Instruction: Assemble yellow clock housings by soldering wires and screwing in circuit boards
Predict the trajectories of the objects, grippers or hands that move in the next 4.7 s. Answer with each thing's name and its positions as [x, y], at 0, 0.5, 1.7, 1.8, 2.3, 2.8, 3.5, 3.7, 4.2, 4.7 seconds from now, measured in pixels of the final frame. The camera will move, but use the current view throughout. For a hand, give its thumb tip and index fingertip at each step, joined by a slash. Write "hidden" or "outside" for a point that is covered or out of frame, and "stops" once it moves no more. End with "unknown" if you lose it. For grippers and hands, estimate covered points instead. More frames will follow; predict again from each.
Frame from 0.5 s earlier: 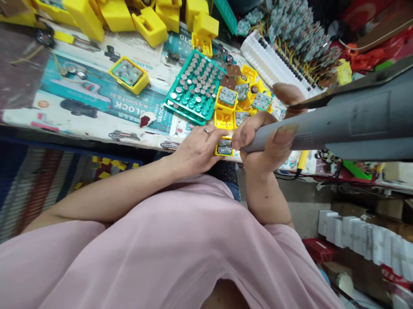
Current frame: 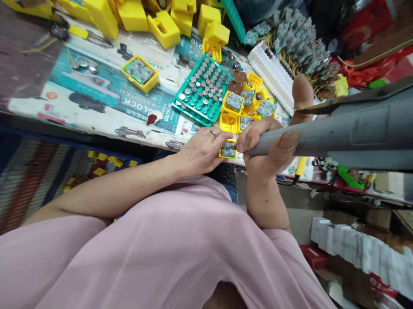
gray electric screwdriver: [336, 136] [334, 133] [366, 147] [368, 147] [377, 140] [400, 142] [383, 155] [380, 158] [373, 164] hidden
green button-battery tray: [203, 89] [203, 89] [204, 78] [202, 77] [197, 64] [194, 69] stops
left hand: [225, 155]/[231, 138] [226, 154]/[232, 138] [208, 118]/[220, 95] [203, 115]/[216, 95] [203, 104]/[214, 82] [250, 117]/[256, 113] [275, 137]/[268, 143] [278, 130]/[274, 136] [222, 154]/[225, 145] [218, 157]/[225, 142]
right hand: [273, 142]/[244, 145] [257, 123]/[250, 120] [366, 140]/[303, 148] [362, 139]/[304, 144] [362, 126]/[365, 95] outside/[350, 86] unknown

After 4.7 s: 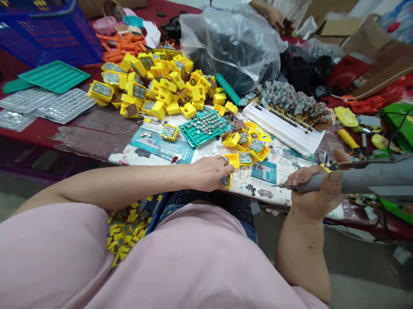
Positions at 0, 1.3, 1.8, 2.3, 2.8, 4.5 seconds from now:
gray electric screwdriver: hidden [348, 173] [350, 175] [341, 176] [331, 177] [278, 144]
yellow housing with circuit board: [225, 179] [231, 139] hidden hidden hidden hidden
yellow housing with circuit board: hidden hidden [200, 83] [226, 173] [228, 177] [228, 177]
left hand: [222, 187]/[228, 173] [217, 139]/[221, 142] [202, 98]/[204, 80] [231, 161]/[232, 169] [231, 176]/[229, 167] [227, 184]/[230, 171]

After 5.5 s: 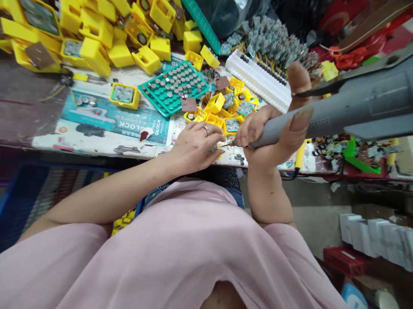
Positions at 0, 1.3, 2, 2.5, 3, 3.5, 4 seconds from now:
gray electric screwdriver: [336, 114] outside outside [375, 106] [341, 129] stops
yellow housing with circuit board: [213, 147] [212, 156] [212, 156] [212, 156] [213, 152] [211, 154] [211, 149]
left hand: [222, 150]/[222, 141] [257, 144]/[255, 147] [254, 146]/[248, 148] [237, 130]/[238, 132] [209, 154]/[209, 145] [211, 145]/[205, 136] [189, 145]/[197, 140]
right hand: [283, 116]/[298, 56] outside/[387, 61] outside [339, 92]/[338, 80] unknown

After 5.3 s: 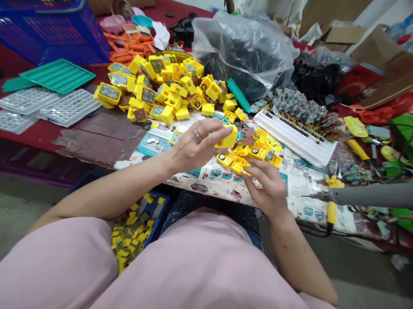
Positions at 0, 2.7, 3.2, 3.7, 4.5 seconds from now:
gray electric screwdriver: [368, 197] [319, 184] [320, 188] [322, 194] [398, 203]
yellow housing with circuit board: [226, 137] [245, 190] [245, 189] [246, 190] [246, 156]
left hand: [216, 147]/[234, 130] [239, 193]/[251, 173] [240, 194]/[251, 173] [239, 196]/[250, 179] [246, 166]/[247, 153]
right hand: [245, 175]/[243, 170] [273, 176]/[266, 154] unknown

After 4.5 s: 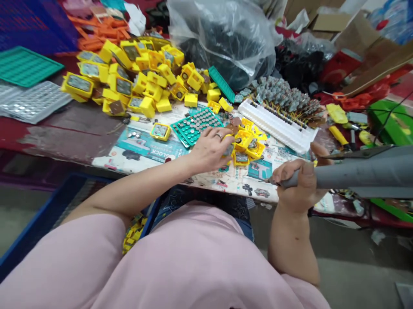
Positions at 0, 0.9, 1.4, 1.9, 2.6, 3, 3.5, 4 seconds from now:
gray electric screwdriver: [352, 174] [345, 173] [327, 172] [311, 183] [316, 182] [311, 179] [295, 176] [313, 159]
yellow housing with circuit board: hidden [205, 79] [214, 147] [215, 183] [214, 175] [211, 175] [141, 138] [135, 132]
left hand: [230, 156]/[230, 142] [213, 96]/[208, 92] [206, 151]/[210, 142] [209, 190]/[220, 167] [210, 182]/[215, 164] [208, 182]/[212, 164] [146, 147]/[140, 132] [203, 163]/[205, 159]
right hand: [304, 161]/[307, 144] [298, 164]/[303, 151] [300, 164]/[305, 150] [301, 169]/[303, 151] [295, 171]/[299, 156] [290, 170]/[295, 155] [280, 169]/[288, 150] [315, 150]/[299, 132]

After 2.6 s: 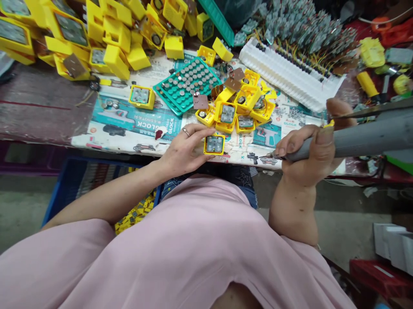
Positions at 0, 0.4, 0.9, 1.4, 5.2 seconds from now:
gray electric screwdriver: [355, 140] [348, 136] [321, 135] [369, 102] [353, 148]
yellow housing with circuit board: [214, 145] [210, 145] [117, 106] [105, 97] [105, 97]
left hand: [211, 154]/[215, 132] [208, 154]/[211, 132] [127, 117]/[116, 98] [199, 131]/[202, 127] [171, 76]/[185, 85]
right hand: [325, 128]/[332, 106] [317, 128]/[327, 104] [300, 128]/[315, 100] [375, 84]/[353, 55] [334, 134]/[352, 111]

